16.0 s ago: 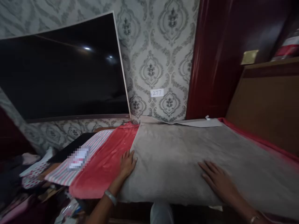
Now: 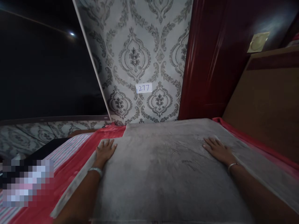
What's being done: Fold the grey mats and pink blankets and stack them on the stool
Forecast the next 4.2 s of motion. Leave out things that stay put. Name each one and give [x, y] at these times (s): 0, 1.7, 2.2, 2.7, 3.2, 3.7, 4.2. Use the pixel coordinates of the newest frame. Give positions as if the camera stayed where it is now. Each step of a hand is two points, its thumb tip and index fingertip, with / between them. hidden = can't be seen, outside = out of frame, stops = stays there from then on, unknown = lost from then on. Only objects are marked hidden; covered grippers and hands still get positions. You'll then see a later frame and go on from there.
right hand: [204, 145]/[204, 139] [178, 183]/[175, 167] [175, 200]/[173, 178] unknown

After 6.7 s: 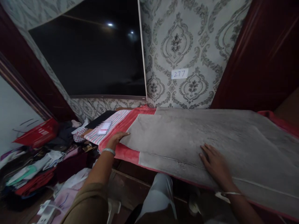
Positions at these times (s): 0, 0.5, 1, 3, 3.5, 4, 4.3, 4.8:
grey plush mat: [192, 142] [203, 141] [213, 141] [189, 140] [189, 137] stops
right hand: [201, 154]/[200, 147] [200, 152]/[199, 146] [201, 152]/[199, 145] [201, 153]/[200, 146] [211, 143]/[211, 135] [224, 153]/[227, 145] [248, 160]/[251, 151] [244, 150]/[246, 141]

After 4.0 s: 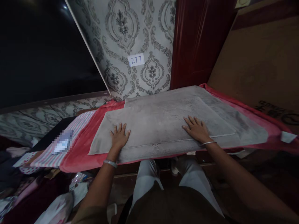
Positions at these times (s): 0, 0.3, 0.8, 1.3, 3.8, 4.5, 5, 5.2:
grey plush mat: [156, 123] [156, 123] [156, 123] [156, 123] [160, 124] [174, 120] stops
left hand: [129, 131]/[125, 124] [127, 131]/[122, 125] [125, 129]/[120, 124] [123, 129]/[119, 124] [114, 117]/[117, 116] [156, 125]/[158, 120] [156, 126]/[158, 122] [138, 120]/[139, 114]
right hand: [183, 126]/[184, 119] [197, 125]/[197, 118] [193, 119]/[193, 112] [193, 116]/[194, 110] [202, 120]/[202, 115] [165, 121]/[164, 121] [151, 116]/[153, 118] [152, 117]/[152, 116]

